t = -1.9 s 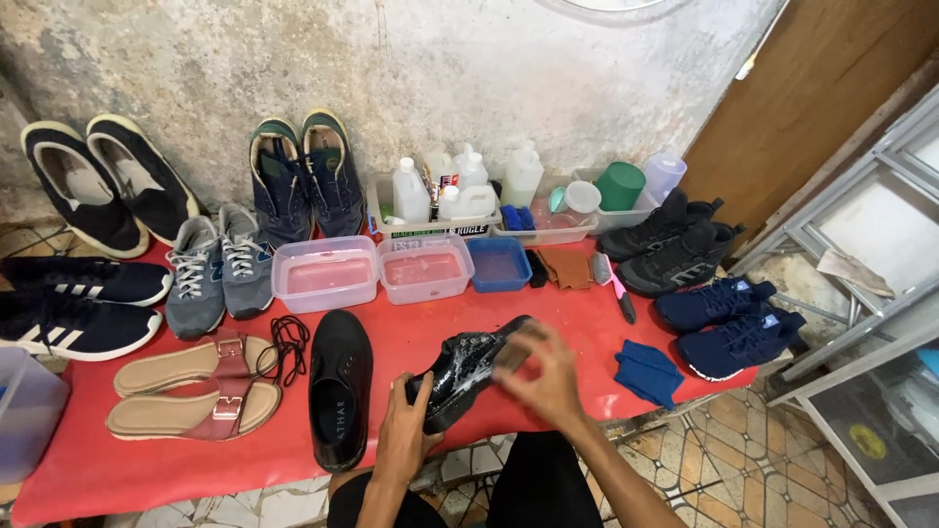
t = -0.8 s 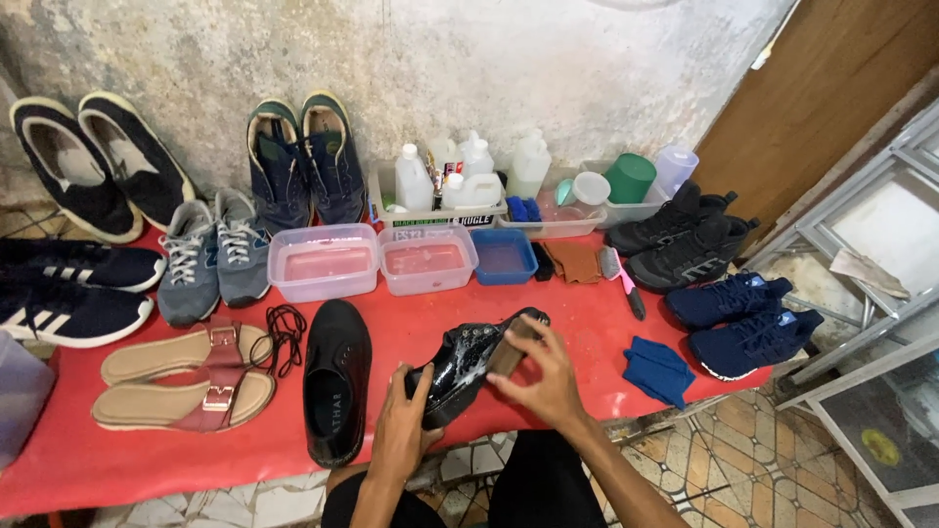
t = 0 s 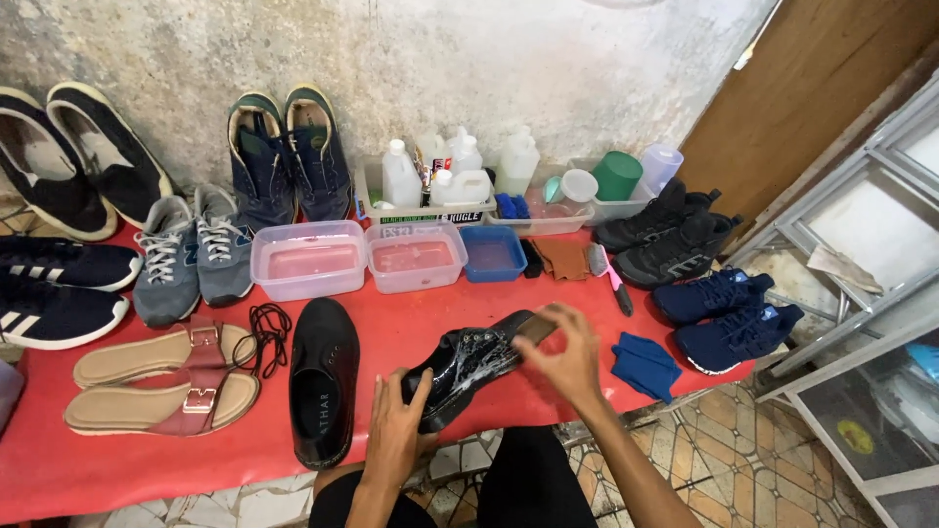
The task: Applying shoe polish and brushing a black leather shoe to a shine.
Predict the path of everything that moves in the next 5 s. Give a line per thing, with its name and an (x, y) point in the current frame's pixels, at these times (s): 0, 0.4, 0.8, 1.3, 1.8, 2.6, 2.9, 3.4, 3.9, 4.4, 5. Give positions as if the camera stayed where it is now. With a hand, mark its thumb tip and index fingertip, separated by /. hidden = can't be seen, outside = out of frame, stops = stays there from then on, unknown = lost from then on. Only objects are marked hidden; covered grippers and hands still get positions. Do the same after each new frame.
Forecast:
wooden shoe brush: (536, 329) (531, 333) (521, 337) (515, 341) (526, 336) (517, 337) (523, 336) (517, 339) (520, 340) (515, 343) (525, 336)
right hand: (516, 345)/(537, 312) (511, 344)/(537, 315) (501, 351)/(519, 318) (492, 358)/(518, 323) (506, 347)/(537, 319) (500, 359)/(518, 319) (505, 353)/(523, 317) (500, 359)/(522, 322) (501, 358)/(527, 325) (498, 360)/(526, 331) (506, 351)/(532, 322)

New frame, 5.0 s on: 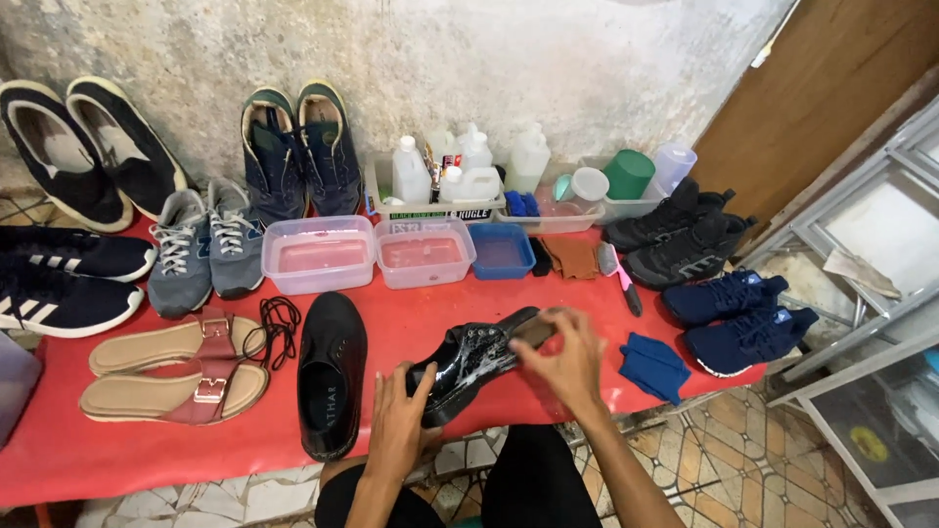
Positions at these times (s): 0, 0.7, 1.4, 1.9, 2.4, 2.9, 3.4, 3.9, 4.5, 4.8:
wooden shoe brush: (533, 333) (520, 344) (531, 338) (512, 350) (514, 345) (487, 365) (479, 371) (501, 343) stops
right hand: (513, 347)/(540, 319) (499, 363)/(524, 327) (515, 356)/(532, 320) (497, 378)/(514, 338) (489, 370)/(515, 330) (472, 400)/(482, 347) (466, 404)/(474, 353) (479, 367)/(498, 329) stops

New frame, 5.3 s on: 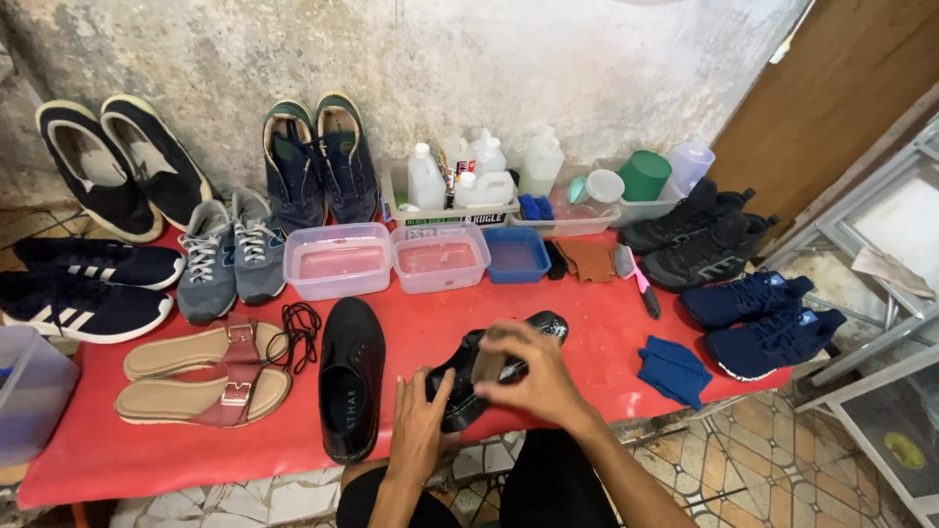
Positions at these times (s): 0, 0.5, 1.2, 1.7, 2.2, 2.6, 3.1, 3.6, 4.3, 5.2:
wooden shoe brush: (490, 362) (483, 375) (495, 366) (473, 390) (480, 393) (519, 348) (486, 368) (484, 366) (529, 347) (567, 335)
right hand: (479, 394)/(482, 346) (475, 409)/(473, 360) (471, 391)/(489, 350) (458, 418)/(463, 373) (462, 426)/(476, 381) (495, 372)/(512, 330) (475, 403)/(470, 354) (476, 399)/(469, 353) (504, 374)/(523, 332) (540, 360)/(559, 325)

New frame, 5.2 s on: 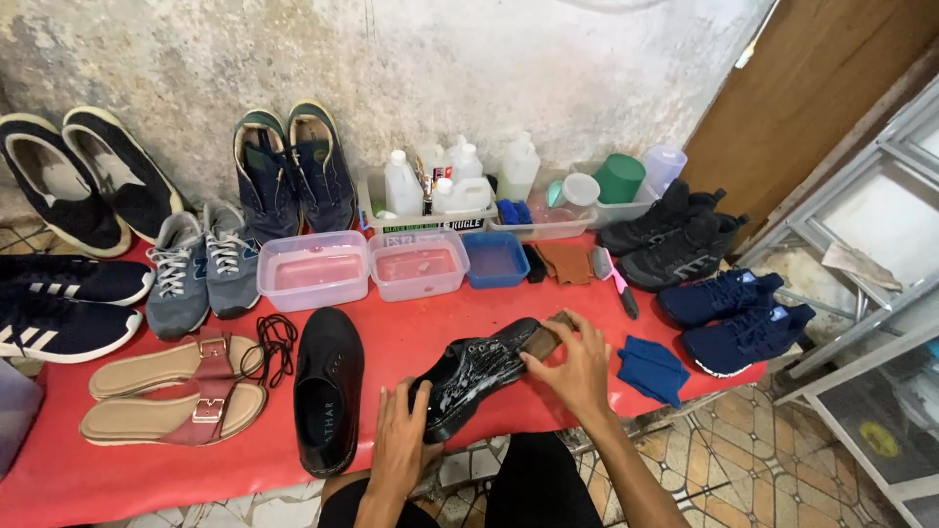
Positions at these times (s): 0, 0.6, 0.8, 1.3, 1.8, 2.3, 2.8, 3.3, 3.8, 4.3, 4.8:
wooden shoe brush: (546, 339) (519, 357) (524, 355) (481, 385) (467, 382) (459, 385) (449, 380) (445, 385) (472, 379) (468, 404) (484, 401)
left hand: (437, 440)/(430, 383) (442, 440)/(427, 382) (443, 439)/(427, 381) (443, 440)/(429, 382) (446, 440)/(423, 383) (445, 441)/(419, 383) (442, 442)/(415, 379) (452, 443)/(412, 372) (445, 444)/(414, 372) (443, 437)/(422, 378) (440, 440)/(424, 379)
right hand: (520, 365)/(538, 329) (495, 380)/(516, 344) (499, 381)/(522, 343) (469, 422)/(472, 368) (452, 418)/(455, 366) (434, 408)/(454, 362) (423, 410)/(436, 366) (420, 413)/(433, 370) (443, 406)/(466, 361) (445, 436)/(465, 392) (463, 428)/(478, 395)

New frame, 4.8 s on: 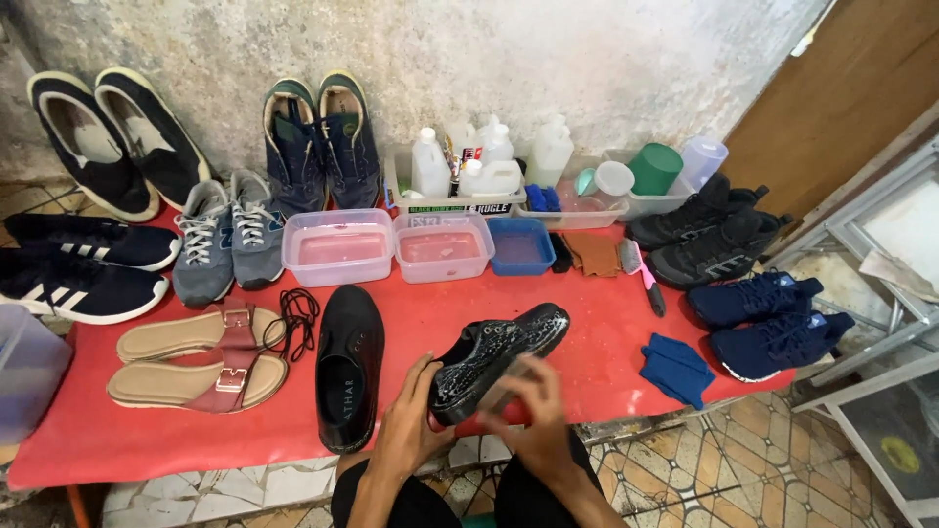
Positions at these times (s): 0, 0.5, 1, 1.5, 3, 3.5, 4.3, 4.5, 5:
wooden shoe brush: (503, 390) (539, 362) (496, 393) (558, 342) (544, 340) (520, 343) (507, 347) (517, 331) (517, 338)
right hand: (481, 416)/(498, 384) (514, 381)/(542, 355) (473, 430)/(489, 386) (534, 361)/(554, 330) (524, 356)/(537, 319) (496, 371)/(506, 331) (487, 378)/(492, 334) (496, 362)/(505, 320) (494, 370)/(503, 325)

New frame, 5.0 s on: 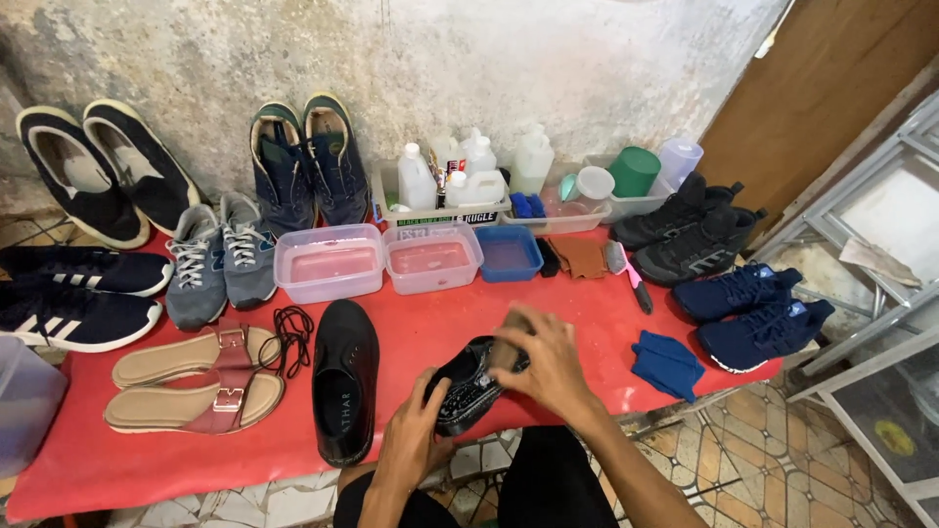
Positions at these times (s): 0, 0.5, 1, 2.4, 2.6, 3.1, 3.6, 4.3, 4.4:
black leather shoe: (478, 375) (494, 380) (512, 360) (515, 376) (511, 377) (502, 383) stops
wooden shoe brush: (509, 343) (541, 346) (580, 337) (561, 349) (549, 346) (526, 346) stops
left hand: (444, 437)/(450, 383) (419, 434)/(455, 389) (479, 381)/(471, 373) (528, 391)/(505, 351) (528, 393)/(511, 346) (524, 396)/(489, 336) (523, 393)/(488, 336) (518, 396)/(492, 349) (517, 396)/(492, 348)
right hand: (488, 376)/(495, 331) (531, 365)/(542, 327) (585, 340)/(584, 323) (550, 345)/(552, 343) (532, 346)/(541, 343) (506, 351)/(528, 359) (505, 357)/(526, 351) (505, 353)/(529, 342) (503, 353)/(516, 355)

